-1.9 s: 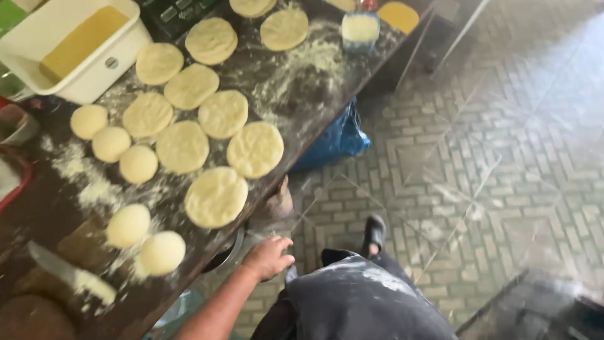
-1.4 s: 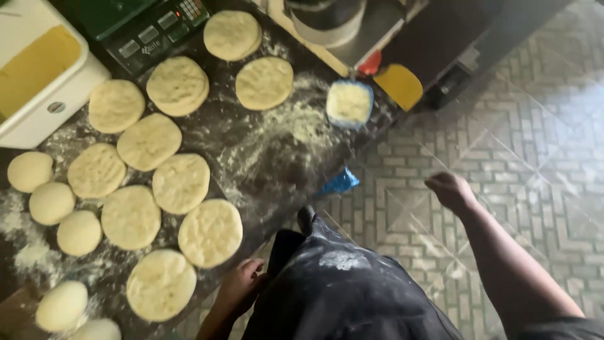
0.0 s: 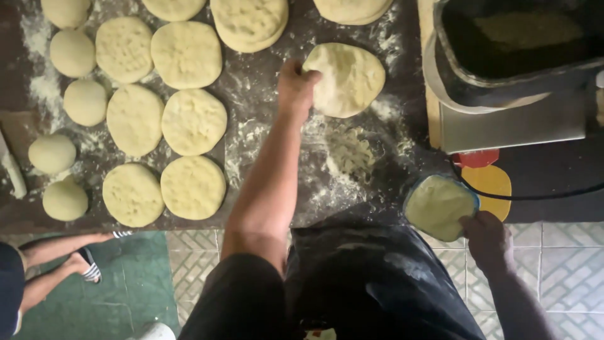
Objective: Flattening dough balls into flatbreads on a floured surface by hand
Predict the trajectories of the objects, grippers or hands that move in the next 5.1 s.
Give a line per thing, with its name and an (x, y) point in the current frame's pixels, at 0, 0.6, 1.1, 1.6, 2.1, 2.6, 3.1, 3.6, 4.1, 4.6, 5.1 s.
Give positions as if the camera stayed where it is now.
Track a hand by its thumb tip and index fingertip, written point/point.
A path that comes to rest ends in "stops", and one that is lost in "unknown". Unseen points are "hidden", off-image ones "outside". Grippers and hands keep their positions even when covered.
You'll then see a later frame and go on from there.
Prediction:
flat dough round: (344, 80) (285, 139) (292, 140) (292, 132) (296, 131) (293, 135) (295, 139) (284, 132) (292, 137) (284, 137) (295, 138)
blue flour tub: (441, 208) (417, 187) (408, 182) stops
left hand: (317, 76)/(309, 70) (319, 164)/(313, 151) (270, 141)/(267, 128) (291, 129)/(290, 119) (270, 153)/(276, 137) (289, 183)/(297, 164) (301, 122)/(301, 111) (250, 134)/(255, 127) (276, 149)/(279, 136) (283, 134)/(288, 119) (287, 179)/(289, 157)
right hand: (465, 221)/(466, 231) (439, 198)/(439, 204) (358, 190)/(356, 175) (290, 145)/(290, 117) (312, 159)/(310, 143) (314, 173)/(308, 153) (315, 133)/(315, 108) (301, 128)/(305, 112) (304, 154)/(295, 132) (294, 141)/(297, 136) (313, 176)/(312, 158)

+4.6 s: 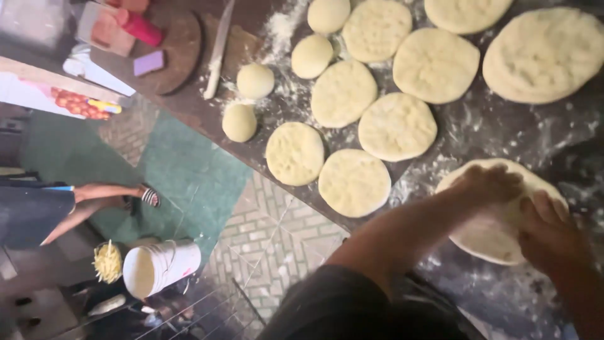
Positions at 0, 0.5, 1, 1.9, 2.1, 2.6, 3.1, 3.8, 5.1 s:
flat dough round: (500, 212) (508, 221) (517, 230) (514, 222) (515, 228) (527, 227) (537, 235) (522, 234) (520, 229)
left hand: (512, 213)/(521, 200) (475, 253)/(495, 235) (503, 255)/(526, 237) (454, 237)/(470, 221) (446, 268)/(460, 252) (523, 265)/(516, 266) (521, 201)/(536, 185) (458, 276)/(468, 244) (507, 189)/(512, 172)
right hand: (521, 229)/(526, 225) (498, 266)/(507, 248) (511, 258)/(537, 234) (498, 262)/(514, 243) (474, 273)/(492, 249) (498, 271)/(527, 260) (530, 251)/(553, 233) (483, 282)/(501, 255) (554, 228)/(583, 206)

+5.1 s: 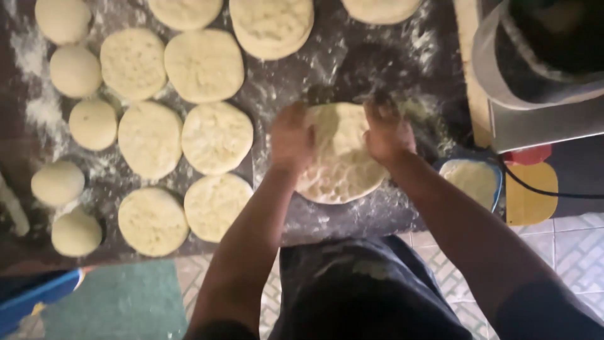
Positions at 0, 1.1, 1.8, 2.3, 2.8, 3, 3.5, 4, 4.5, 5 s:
flat dough round: (341, 152) (354, 133) (355, 139) (347, 134) (346, 133) (349, 131) (349, 137) (345, 123) (348, 126) (353, 127)
left hand: (316, 126)/(310, 110) (333, 162)/(330, 155) (346, 205)/(347, 194) (358, 166)/(359, 154) (367, 138)/(360, 106) (358, 137)/(350, 106) (342, 170)/(338, 148) (346, 191)/(337, 166) (339, 177)/(328, 155) (305, 125)/(289, 115)
right hand: (368, 128)/(371, 100) (465, 192)/(468, 184) (413, 149)/(404, 135) (385, 142)/(369, 121) (434, 183)/(431, 163) (419, 163)/(418, 144) (366, 168)/(360, 140) (354, 197)/(345, 167) (366, 174)/(356, 150) (378, 115)/(392, 89)

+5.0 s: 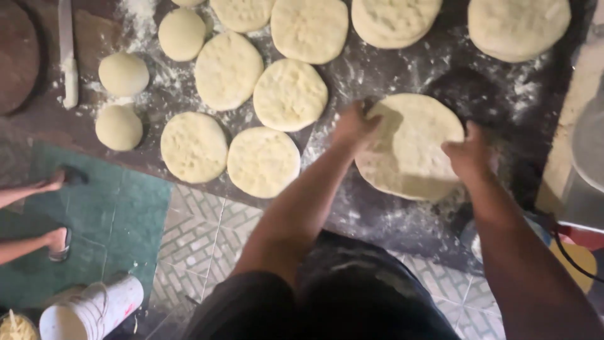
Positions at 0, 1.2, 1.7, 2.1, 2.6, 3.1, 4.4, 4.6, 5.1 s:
flat dough round: (411, 146) (253, 12) stops
flat dough round: (263, 161) (257, 157) (275, 174) (389, 156) (393, 151) (389, 150) (395, 154) (394, 152) (390, 157)
left hand: (381, 123)/(366, 109) (236, 130)/(233, 127) (252, 164)/(257, 152) (369, 134)/(376, 118) (394, 141)/(403, 125) (378, 156)/(386, 141) (391, 145)/(396, 127) (369, 161)/(369, 149) (362, 209)/(375, 194)
right hand: (443, 144)/(465, 126) (290, 142)/(298, 137) (291, 175)/(300, 165) (412, 174)/(427, 152) (396, 163)/(412, 133) (394, 183)/(402, 155) (402, 169)/(419, 142) (398, 181)/(412, 159) (392, 222)/(398, 189)

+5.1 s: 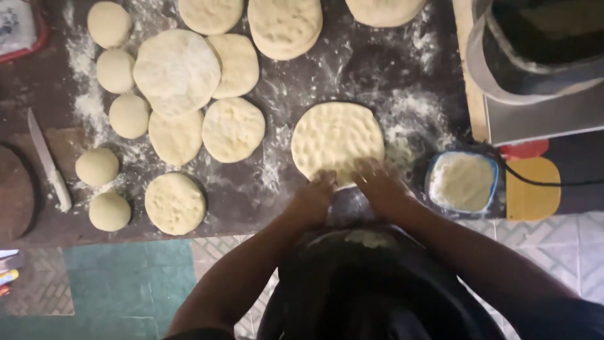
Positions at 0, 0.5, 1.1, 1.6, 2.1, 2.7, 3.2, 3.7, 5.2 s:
flat dough round: (338, 144) (337, 145) (342, 144) (337, 149) (340, 146) (345, 127) (349, 157) (345, 150) (347, 149)
left hand: (330, 199)/(335, 183) (359, 150)/(357, 135) (313, 165)/(315, 147) (316, 178)/(312, 180) (327, 147)/(321, 120) (303, 147)/(304, 137) (342, 150)/(341, 135) (343, 163)/(351, 143) (323, 165)/(322, 141)
right hand: (361, 200)/(352, 170) (364, 161)/(368, 128) (441, 171)/(445, 177) (413, 176)/(407, 171) (366, 139)/(370, 119) (377, 140)/(372, 123) (353, 152)/(351, 143) (362, 160)/(357, 136) (357, 177)/(353, 148)

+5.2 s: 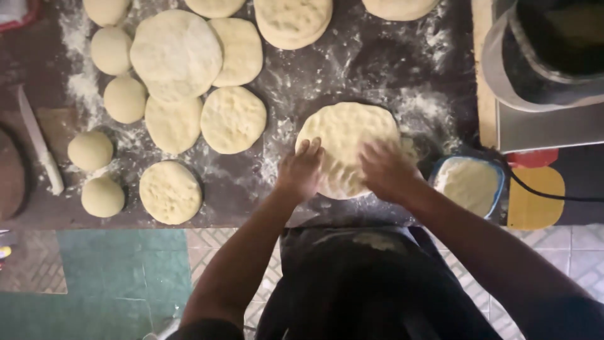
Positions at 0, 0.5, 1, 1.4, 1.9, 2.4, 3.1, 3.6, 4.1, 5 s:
flat dough round: (347, 149) (347, 151) (343, 151) (356, 150) (330, 160) (185, 157) (167, 141) stops
flat dough round: (293, 15) (293, 15) (293, 15) (293, 15) (293, 15) (293, 15) (293, 15) (298, 6) outside (339, 136)
left hand: (323, 165)/(322, 141) (336, 199)/(340, 185) (360, 159)/(365, 138) (328, 129)/(317, 110) (277, 174)/(285, 160) (122, 169)/(121, 162) (225, 89)/(218, 72) outside outside (342, 138)/(349, 114)
right hand: (356, 180)/(354, 150) (368, 204)/(361, 184) (365, 162)/(370, 136) (383, 141)/(392, 117) (337, 158)/(346, 152) (181, 161)/(193, 137) (347, 147)/(361, 101) (344, 148)/(363, 108) (343, 146)/(360, 106) (446, 182)/(453, 174)

